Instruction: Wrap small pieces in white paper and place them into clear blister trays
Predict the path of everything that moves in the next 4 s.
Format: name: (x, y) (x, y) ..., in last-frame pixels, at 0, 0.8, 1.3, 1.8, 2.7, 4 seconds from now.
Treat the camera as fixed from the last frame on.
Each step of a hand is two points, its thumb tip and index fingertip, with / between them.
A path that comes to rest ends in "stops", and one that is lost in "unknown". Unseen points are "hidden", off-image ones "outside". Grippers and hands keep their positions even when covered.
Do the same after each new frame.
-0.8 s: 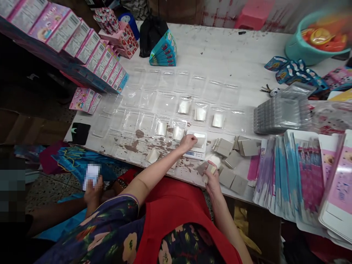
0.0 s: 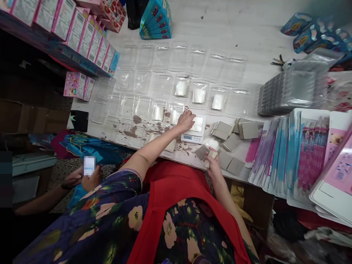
thick stack of white paper squares: (211, 156) (215, 156) (215, 157) (214, 156) (203, 153) (205, 154)
small bundle of white paper: (197, 124) (197, 124) (197, 124) (174, 129) (136, 136) (136, 134)
right hand: (206, 156)/(210, 148) (210, 157)/(213, 149) (209, 156)/(212, 148) (209, 156)/(212, 148) (198, 152)/(201, 145) (199, 153)/(202, 145)

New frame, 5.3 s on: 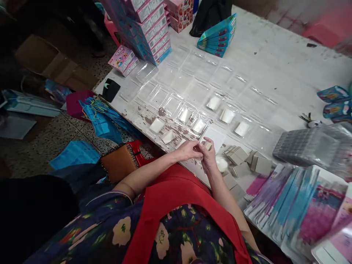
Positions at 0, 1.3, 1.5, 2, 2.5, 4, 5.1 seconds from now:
thick stack of white paper squares: (206, 145) (223, 169) (224, 175) (225, 176) (223, 176) (227, 165) (224, 177)
small bundle of white paper: hidden (219, 141) (221, 141) (226, 144) stops
left hand: (203, 156)/(201, 152) (209, 137)/(210, 138) (212, 136)/(212, 137) (201, 130)/(201, 127) (199, 135)/(200, 133) (222, 162)/(218, 162) (201, 133)/(200, 128)
right hand: (199, 144)/(204, 138) (220, 166)/(223, 160) (221, 172)/(225, 165) (221, 173)/(224, 166) (220, 173)/(222, 166) (227, 164)/(227, 155) (221, 175)/(223, 168)

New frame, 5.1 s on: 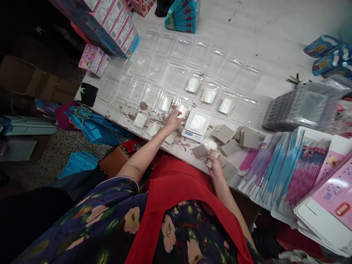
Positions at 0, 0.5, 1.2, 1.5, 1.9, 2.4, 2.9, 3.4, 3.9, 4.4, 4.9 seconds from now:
thick stack of white paper squares: (212, 158) (209, 160) (213, 160) (213, 161) (206, 158) (189, 147) (187, 139) (196, 147) stops
small bundle of white paper: (198, 122) (198, 122) (200, 125) (181, 118) (161, 110) (148, 97) (151, 96) stops
left hand: (182, 119)/(182, 114) (194, 133)/(206, 120) (195, 122)/(200, 118) unknown
right hand: (208, 156)/(211, 150) (206, 157)/(208, 151) (208, 157)/(211, 151) (210, 157)/(213, 151) (202, 153)/(205, 148) (187, 139)/(191, 136) (183, 136)/(191, 134) (193, 144)/(197, 136) (194, 146)/(196, 137) (192, 144)/(193, 134) (194, 146)/(197, 133)

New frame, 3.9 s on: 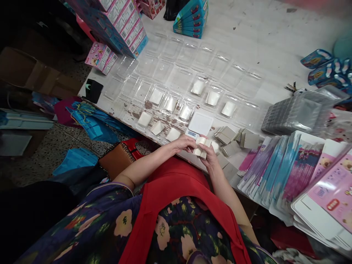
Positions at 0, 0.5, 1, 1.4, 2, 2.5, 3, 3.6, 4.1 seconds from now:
thick stack of white paper squares: (202, 148) (202, 146) (203, 146) (206, 147) (201, 145) (213, 153) (212, 160) stops
small bundle of white paper: hidden hidden (195, 142) (196, 142) (200, 132) (202, 126) stops
left hand: (197, 147)/(195, 148) (196, 145)/(193, 146) (194, 143)/(191, 143) (195, 142)/(192, 143) (199, 143)/(199, 141) (201, 123)/(202, 124) (189, 122)/(190, 120) (195, 129)/(199, 127) (196, 126)/(197, 128)

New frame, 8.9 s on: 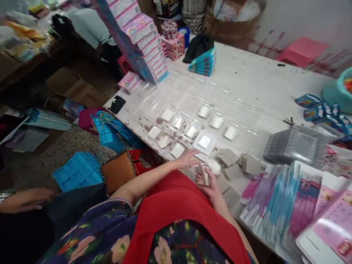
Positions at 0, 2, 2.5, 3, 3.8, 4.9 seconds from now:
thick stack of white paper squares: (204, 175) hidden hidden (202, 176) (177, 138) (197, 153)
small bundle of white paper: (204, 142) hidden hidden (150, 109) (158, 106) (158, 106)

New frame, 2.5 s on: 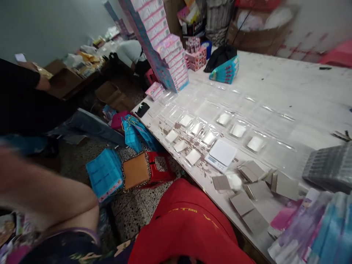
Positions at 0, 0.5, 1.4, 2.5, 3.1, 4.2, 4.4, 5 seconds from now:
thick stack of white paper squares: hidden (218, 184) (193, 141) (213, 159) (213, 158) (213, 163) (213, 163) (212, 156)
small bundle of white paper: hidden (169, 113) (177, 111) stops

